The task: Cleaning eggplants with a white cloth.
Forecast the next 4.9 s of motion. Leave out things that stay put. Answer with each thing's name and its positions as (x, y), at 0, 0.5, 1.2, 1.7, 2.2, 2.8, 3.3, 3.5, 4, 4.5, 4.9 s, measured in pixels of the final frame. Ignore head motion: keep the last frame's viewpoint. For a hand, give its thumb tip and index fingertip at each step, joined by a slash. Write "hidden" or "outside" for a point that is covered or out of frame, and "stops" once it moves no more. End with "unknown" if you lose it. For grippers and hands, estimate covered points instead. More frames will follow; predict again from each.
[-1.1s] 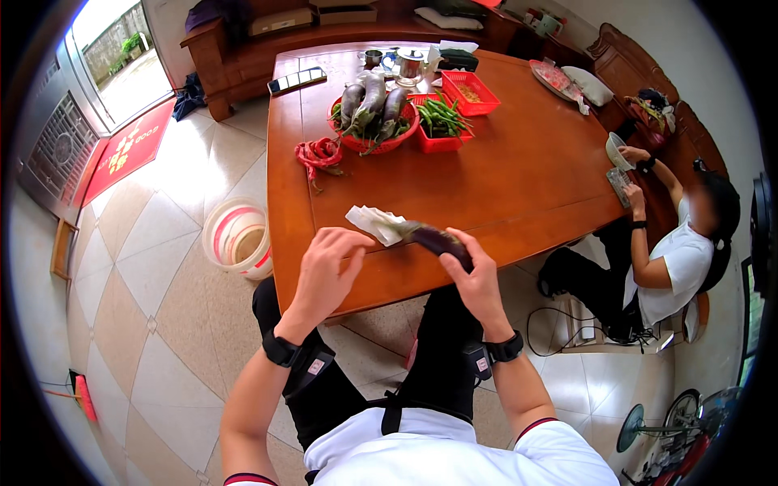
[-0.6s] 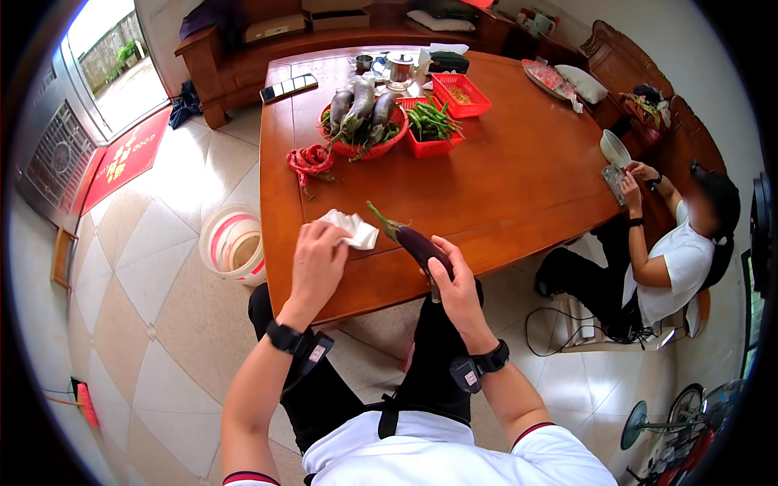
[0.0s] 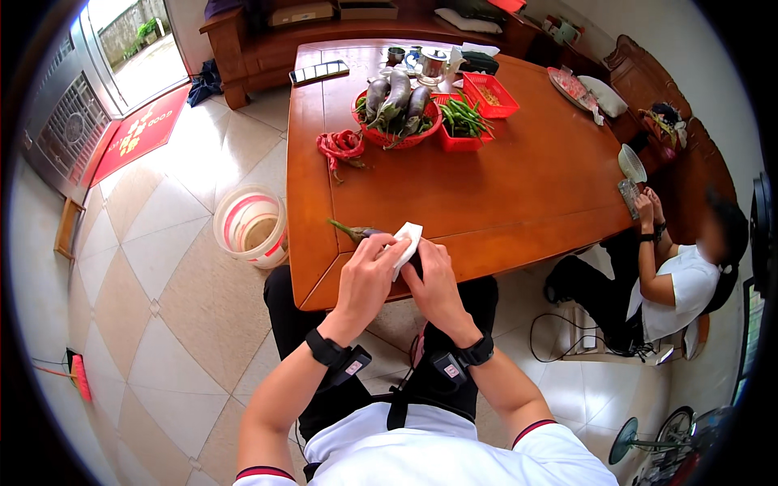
purple eggplant: (384, 243) (393, 246) (403, 255) (390, 249) (383, 255) (380, 262) (380, 276) (376, 274) (392, 286) (373, 287) (389, 297)
white cloth: (405, 244) (374, 226) (399, 240) (366, 226) (344, 238) (347, 239) (360, 246) (347, 238) (375, 272) (359, 258) (385, 280)
left hand: (389, 256)/(403, 236) (366, 243)/(373, 222) (390, 250)/(395, 233) (358, 228)/(357, 216) (336, 235)/(335, 230) (339, 234)/(339, 225) (356, 247)/(357, 239) (333, 229)/(330, 214) (371, 298)/(382, 282) (350, 260)/(354, 249) (374, 289)/(386, 272)
right hand: (402, 262)/(410, 232) (404, 268)/(416, 234) (401, 270)/(415, 234) (404, 272)/(414, 239) (402, 279)/(403, 252) (401, 287)/(408, 257) (396, 296)/(401, 264) (395, 296)/(400, 264) (397, 299)/(398, 270) (393, 305)/(392, 277) (393, 306)/(392, 279)

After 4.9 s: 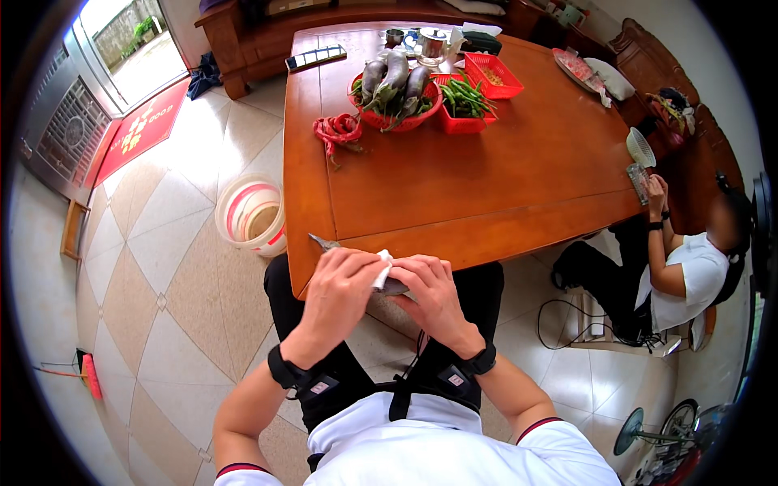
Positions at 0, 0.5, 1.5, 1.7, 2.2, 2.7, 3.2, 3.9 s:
purple eggplant: (387, 286) (370, 272) (383, 266) (390, 265) (408, 239) (432, 225) (441, 215) (471, 203)
white cloth: (382, 269) (340, 235) (355, 246) (363, 253) (359, 237) (391, 263) (395, 279) (399, 300)
left hand: (371, 278)/(383, 260) (313, 233)/(323, 217) (344, 254)/(353, 236) (352, 264)/(369, 246) (344, 232)/(357, 209) (391, 251)/(387, 234) (398, 267)/(406, 278) (401, 283)/(412, 285)
right hand: (392, 294)/(389, 268) (387, 293)/(392, 260) (397, 281)/(399, 239) (398, 282)/(400, 233) (435, 249)/(437, 201) (464, 200)/(462, 185) (442, 209)/(420, 209) (468, 197)/(447, 198)

